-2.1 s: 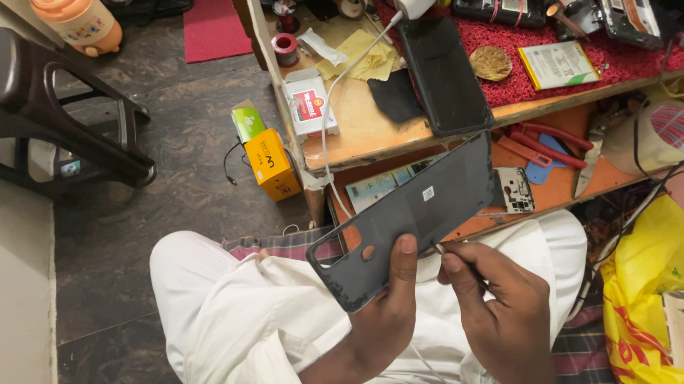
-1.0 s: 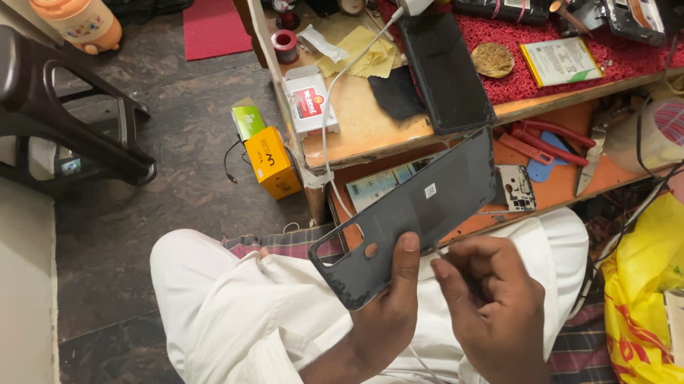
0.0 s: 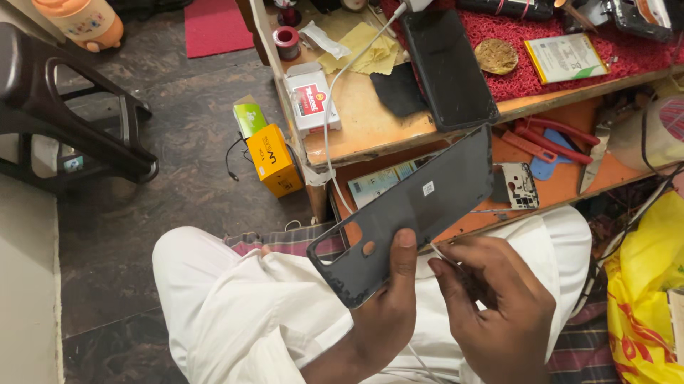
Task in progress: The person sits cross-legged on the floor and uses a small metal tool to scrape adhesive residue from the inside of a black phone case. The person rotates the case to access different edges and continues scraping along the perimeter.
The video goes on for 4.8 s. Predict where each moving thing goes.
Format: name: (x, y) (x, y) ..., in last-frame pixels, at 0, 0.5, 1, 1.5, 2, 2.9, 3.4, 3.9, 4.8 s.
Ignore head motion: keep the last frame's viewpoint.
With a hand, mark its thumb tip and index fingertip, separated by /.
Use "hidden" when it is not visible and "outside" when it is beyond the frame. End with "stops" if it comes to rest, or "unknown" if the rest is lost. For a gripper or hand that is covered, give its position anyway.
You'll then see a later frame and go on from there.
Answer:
small metal scraping tool: (460, 271) (455, 275) (463, 265) (460, 267) (458, 269) (447, 277) (460, 267) (453, 265) (453, 272)
left hand: (406, 240)/(410, 237) (407, 242)/(413, 236) (408, 237)/(404, 227) (405, 237)/(408, 231) (402, 237)/(404, 227) (400, 235)/(398, 222) (399, 232)/(402, 222) (392, 235)/(399, 219) (398, 232)/(407, 222)
right hand: (437, 266)/(451, 252) (435, 269)/(442, 250) (446, 257)/(456, 253) (439, 257)/(444, 248) (438, 264)/(454, 250) (429, 269)/(438, 248) (444, 256)/(449, 236) (437, 256)/(442, 243) (430, 263)/(435, 252)

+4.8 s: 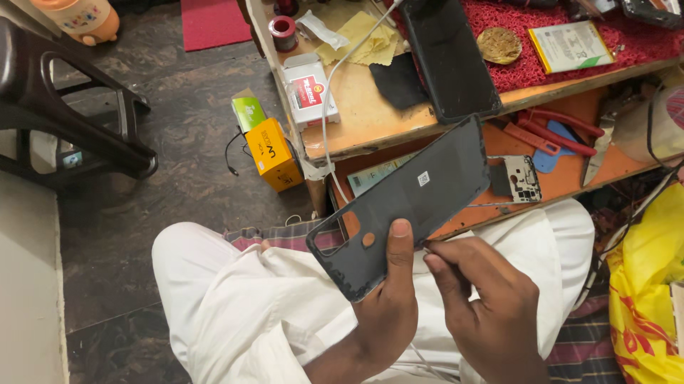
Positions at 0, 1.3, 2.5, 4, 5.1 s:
black phone back cover: (402, 205) (427, 209) (421, 206) (439, 173) (446, 176)
small metal scraping tool: (454, 269) (475, 273) (469, 262) (481, 244) (478, 249)
left hand: (398, 228)/(407, 218) (416, 235)/(422, 222) (412, 231)/(423, 222) (409, 221)/(398, 210) (415, 228)/(399, 211)
right hand: (432, 259)/(437, 248) (446, 266)/(456, 251) (446, 260)/(457, 243) (470, 238)/(468, 223) (455, 240)/(462, 232)

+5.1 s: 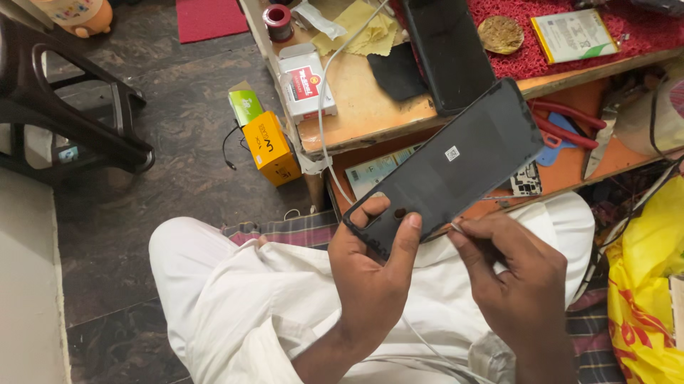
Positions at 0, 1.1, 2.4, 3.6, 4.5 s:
black phone back cover: (446, 170) (443, 168) (447, 163) (431, 160) (440, 165)
small metal scraping tool: (478, 244) (470, 243) (459, 246) (459, 254) (464, 245)
left hand: (413, 223)/(397, 205) (412, 224)/(393, 205) (413, 221)/(400, 203) (401, 216)/(386, 199) (407, 220)/(395, 200)
right hand: (454, 235)/(461, 227) (448, 237)/(453, 226) (444, 237)/(447, 229) (438, 241)/(447, 222) (442, 237)/(444, 231)

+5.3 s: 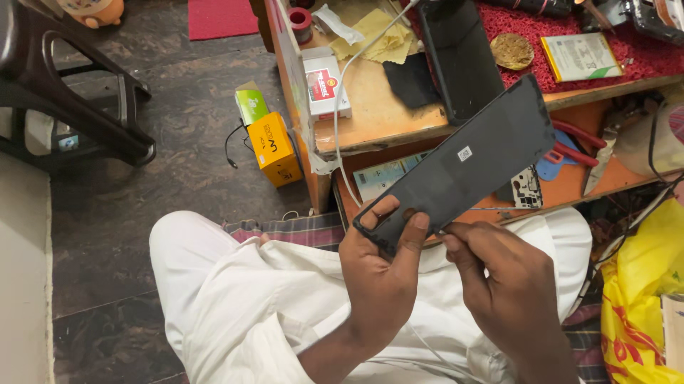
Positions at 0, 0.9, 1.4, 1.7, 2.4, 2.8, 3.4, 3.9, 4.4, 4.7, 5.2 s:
black phone back cover: (457, 170) (457, 166) (457, 166) (460, 166) (456, 165) (451, 158) (440, 158) (445, 169) (448, 166) (457, 170) (451, 156)
small metal scraping tool: (466, 249) (466, 250) (465, 250) (466, 252) (459, 255) (450, 270) (446, 269) (449, 266) (453, 264) (456, 264) (452, 259)
left hand: (422, 221)/(407, 200) (419, 219)/(408, 202) (420, 220)/(407, 201) (420, 220)/(408, 201) (418, 217)/(412, 198) (414, 213)/(403, 196) (408, 208)/(407, 187) (419, 211)/(422, 188) (418, 209)/(421, 182) (421, 213)/(426, 188) (417, 204)/(424, 178)
right hand: (448, 241)/(449, 230) (448, 244)/(451, 234) (450, 243)/(454, 233) (445, 247)/(451, 237) (441, 251)/(445, 239) (430, 262)/(433, 251) (431, 265)/(434, 250) (439, 268)/(436, 245) (438, 258)/(446, 247) (443, 269)/(441, 272) (448, 260)/(450, 247)

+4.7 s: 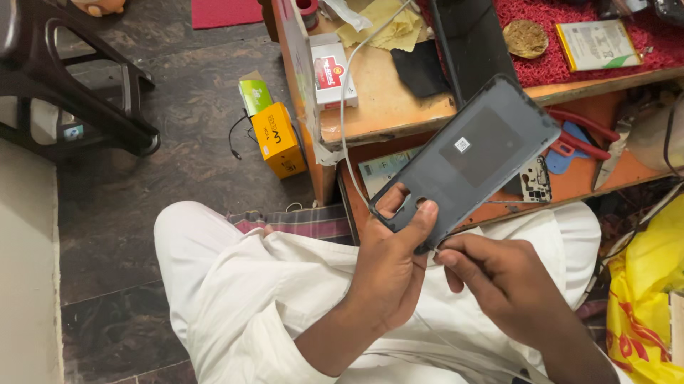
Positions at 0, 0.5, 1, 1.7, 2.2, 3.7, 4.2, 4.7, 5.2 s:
black phone back cover: (465, 162) (459, 147) (458, 150) (420, 144) (385, 147) (370, 148) (362, 147) stops
small metal scraping tool: (462, 259) (459, 254) (454, 257) (483, 245) (485, 243) (482, 246) (476, 251) (471, 243) (472, 245)
left hand: (428, 207)/(432, 181) (424, 198)/(430, 171) (423, 197)/(428, 173) (424, 208)/(423, 180) (428, 211)/(424, 176) (430, 212)/(439, 181) (424, 208)/(428, 180) (417, 203)/(421, 174) (417, 201)/(417, 171)
right hand: (449, 264)/(447, 266) (454, 255)/(457, 241) (445, 260)/(453, 246) (467, 247)/(470, 228) (472, 241)/(476, 225) (469, 234)/(474, 222) (459, 252)/(476, 239) (462, 232)/(459, 221) (455, 232)/(457, 215)

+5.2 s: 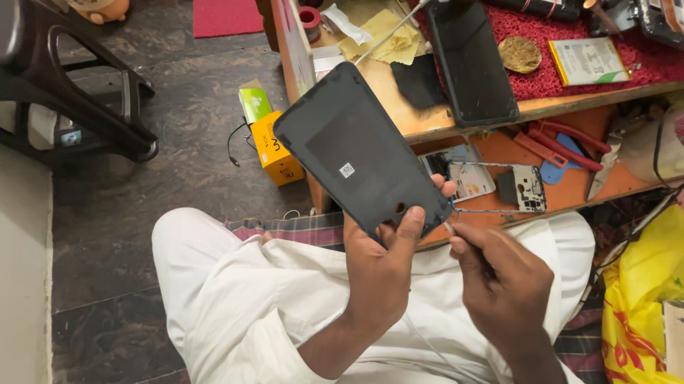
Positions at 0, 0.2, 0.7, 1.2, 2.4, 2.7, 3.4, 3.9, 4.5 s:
black phone back cover: (363, 155) (369, 153) (364, 155) (356, 153) (357, 150) (351, 153) stops
small metal scraping tool: (470, 251) (468, 247) (475, 247) (471, 258) (472, 269) (470, 253) (468, 255) (469, 264) (468, 266)
left hand: (418, 207)/(418, 178) (423, 211)/(425, 183) (427, 211)/(430, 181) (424, 215)/(432, 184) (424, 215)/(430, 181) (417, 214)/(420, 177) stops
right hand: (454, 238)/(455, 221) (466, 242)/(454, 233) (462, 241)/(468, 226) (452, 255)/(458, 238) (448, 266)/(457, 244) (453, 243)/(455, 231) (442, 243)/(444, 228) (441, 253)/(447, 239) (442, 257)/(445, 246)

